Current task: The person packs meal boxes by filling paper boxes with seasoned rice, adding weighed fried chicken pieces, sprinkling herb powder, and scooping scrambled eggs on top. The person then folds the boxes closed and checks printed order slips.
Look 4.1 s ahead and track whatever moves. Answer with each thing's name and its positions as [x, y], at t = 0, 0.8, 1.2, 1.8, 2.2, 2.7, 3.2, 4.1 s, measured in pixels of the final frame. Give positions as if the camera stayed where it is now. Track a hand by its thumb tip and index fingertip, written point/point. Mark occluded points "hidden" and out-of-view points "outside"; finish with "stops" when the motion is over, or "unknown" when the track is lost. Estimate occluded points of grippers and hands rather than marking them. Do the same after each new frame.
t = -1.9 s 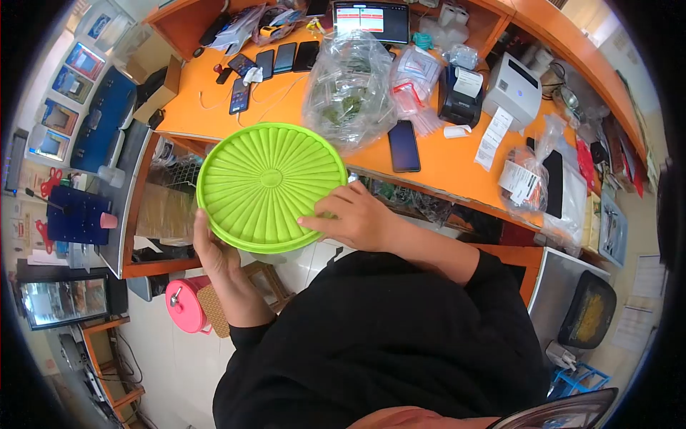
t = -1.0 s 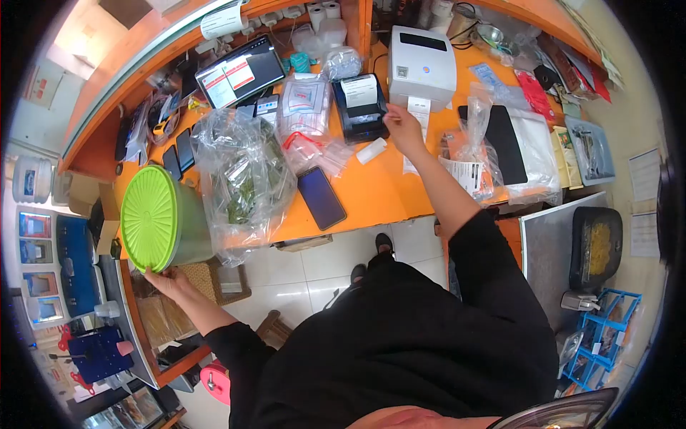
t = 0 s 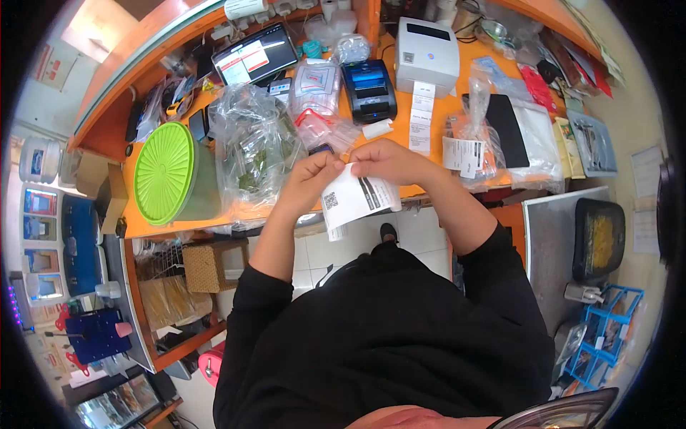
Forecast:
printed order slip: [357, 197] [432, 267] [482, 399] outside hidden hidden hidden hidden
left hand: [339, 165]/[339, 175] [439, 317]/[447, 306] outside outside outside unknown
right hand: [354, 177]/[348, 179] [476, 321]/[489, 310] outside outside unknown

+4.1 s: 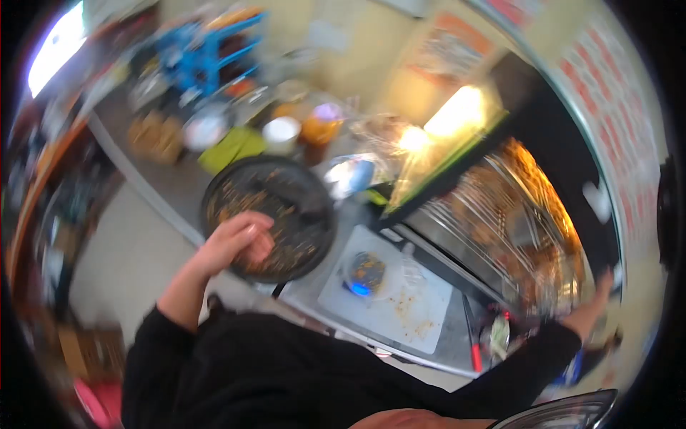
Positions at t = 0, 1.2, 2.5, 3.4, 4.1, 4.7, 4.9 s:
printed order slip: [615, 279] [61, 200] [111, 88] [102, 77] [98, 80] stops
orange sauce packet: hidden hidden hidden hidden [142, 50] [121, 105] [122, 106]
brown paper meal box: [167, 142] [167, 142] [168, 138] [151, 134] stops
left hand: [256, 226]/[269, 226] [38, 189]/[51, 175] [94, 77]/[117, 68] [85, 73]/[105, 60] [82, 76]/[100, 63] [85, 75]/[102, 65] [86, 75]/[106, 67]
right hand: [607, 266]/[612, 263] [66, 229]/[69, 231] [167, 154]/[177, 151] [160, 50]/[165, 46] [150, 44]/[152, 47] [129, 108]/[130, 107] [126, 123]/[126, 120]

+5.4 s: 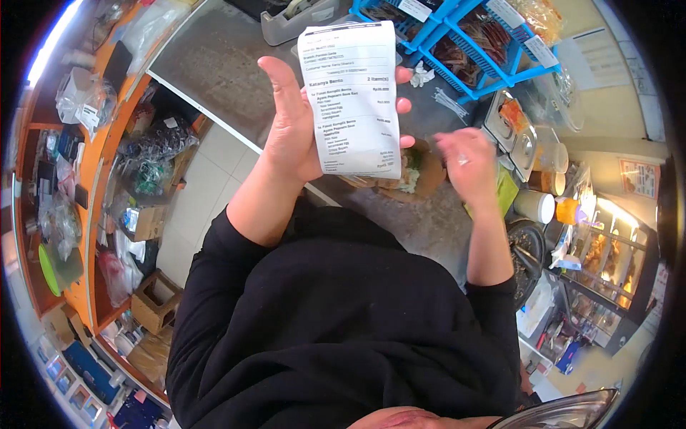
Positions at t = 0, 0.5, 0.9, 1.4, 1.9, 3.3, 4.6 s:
printed order slip: [353, 101] [338, 121] [295, 133] [264, 144] [265, 157] [269, 53] [262, 41]
dark red sauce packet: hidden hidden hidden [448, 58] [403, 161] hidden hidden
stainless steel pan lid: [350, 54] [350, 54] [350, 54] [350, 54] [350, 54] [348, 50] [254, 83]
left hand: [251, 62]/[379, 48] [269, 105]/[361, 67] [225, 128]/[302, 76] [188, 152]/[262, 89] [193, 176]/[264, 106] [265, 43]/[243, 20] [307, 64]/[311, 59]
right hand: [444, 147]/[441, 143] [473, 98]/[469, 89] [452, 56]/[469, 52] [460, 68]/[464, 73] [428, 154]/[426, 146] [336, 49]/[358, 47] [357, 68]/[361, 73]

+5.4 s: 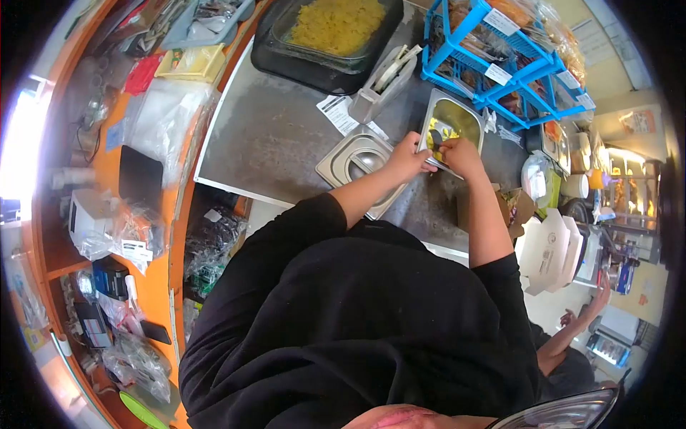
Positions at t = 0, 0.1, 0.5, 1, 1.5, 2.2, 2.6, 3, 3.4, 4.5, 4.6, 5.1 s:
steel pan of scrambled eggs: [450, 132] [453, 134] [458, 137] [464, 143] [462, 146] [459, 145] [456, 144] [460, 144] [463, 143] stops
dark serving scoop: [436, 137] [447, 143] [444, 143] [480, 154] [509, 222] [500, 174] [438, 154] [442, 157] [466, 150] [544, 226] [548, 218] [446, 141]
left hand: [430, 152]/[425, 144] [431, 151]/[426, 143] [431, 154]/[427, 146] [437, 158]/[430, 148] [431, 156]/[424, 150] [428, 164]/[422, 155] [426, 168]/[422, 159] [434, 166]/[430, 157] [436, 161]/[428, 152] [433, 158]/[427, 151] [433, 159]/[427, 151] [439, 166]/[433, 156]
right hand: [442, 151]/[442, 149] [445, 146]/[444, 145] [457, 153]/[453, 155] [499, 173]/[491, 170] [510, 246]/[512, 234] [515, 194]/[513, 187] [448, 168]/[446, 168] [451, 162]/[447, 158] [484, 168]/[479, 162] [536, 243]/[538, 238] [541, 235]/[543, 230] [450, 163]/[449, 162]

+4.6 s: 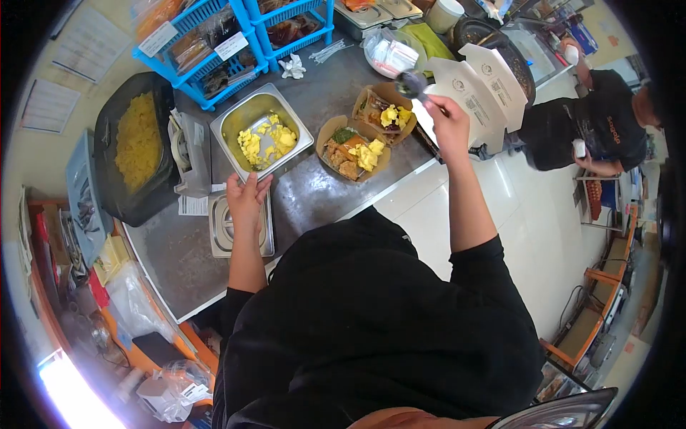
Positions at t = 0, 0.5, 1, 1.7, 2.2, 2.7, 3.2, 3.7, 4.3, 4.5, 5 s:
dark serving scoop: [412, 86] [261, 139] [289, 120] [413, 97] [279, 133] [267, 156] [342, 127] [350, 118] [251, 127] stops
brown paper meal box: [353, 149] [353, 149] [353, 149] [353, 149] [353, 149] [353, 149] [353, 149] [353, 149] [320, 189] [320, 189] [327, 187]
left hand: [253, 173]/[248, 170] [262, 173]/[255, 169] [256, 172]/[249, 170] [253, 174]/[246, 170] [260, 175]/[252, 171] [261, 179]/[255, 175] [248, 166]/[241, 164] [317, 186]/[312, 167] [286, 210]/[288, 197] [309, 216]/[272, 192] [321, 219]/[297, 205]
right hand: [427, 105]/[425, 99] [274, 155]/[276, 152] [312, 126]/[307, 117] [425, 115]/[427, 109] [299, 138]/[291, 134] [280, 159]/[278, 159] [362, 140]/[360, 130] [373, 134]/[369, 126] [363, 150]/[348, 143] [353, 172]/[339, 154] [328, 177]/[316, 162]

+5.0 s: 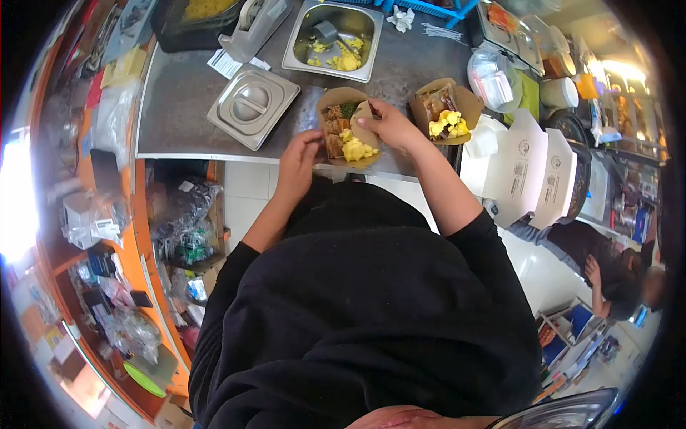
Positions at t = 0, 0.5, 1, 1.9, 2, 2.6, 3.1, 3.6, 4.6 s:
brown paper meal box: [349, 129] [370, 149] [365, 147] [357, 143] [358, 143] [359, 142] [357, 143] [354, 143] [361, 143]
left hand: [322, 151]/[311, 123] [351, 155]/[355, 113] [355, 162]/[354, 123] [354, 161]/[350, 120] [354, 160]/[350, 119] [354, 159]/[352, 119] [357, 161]/[354, 121] [362, 163]/[355, 122] [363, 177]/[378, 136]
right hand: [358, 122]/[358, 103] [355, 119]/[348, 102] [366, 151]/[372, 123] [357, 150]/[358, 139] [357, 152]/[359, 139] [357, 151]/[355, 141] [359, 149]/[359, 128] [359, 135]/[358, 123] [430, 126]/[443, 116]

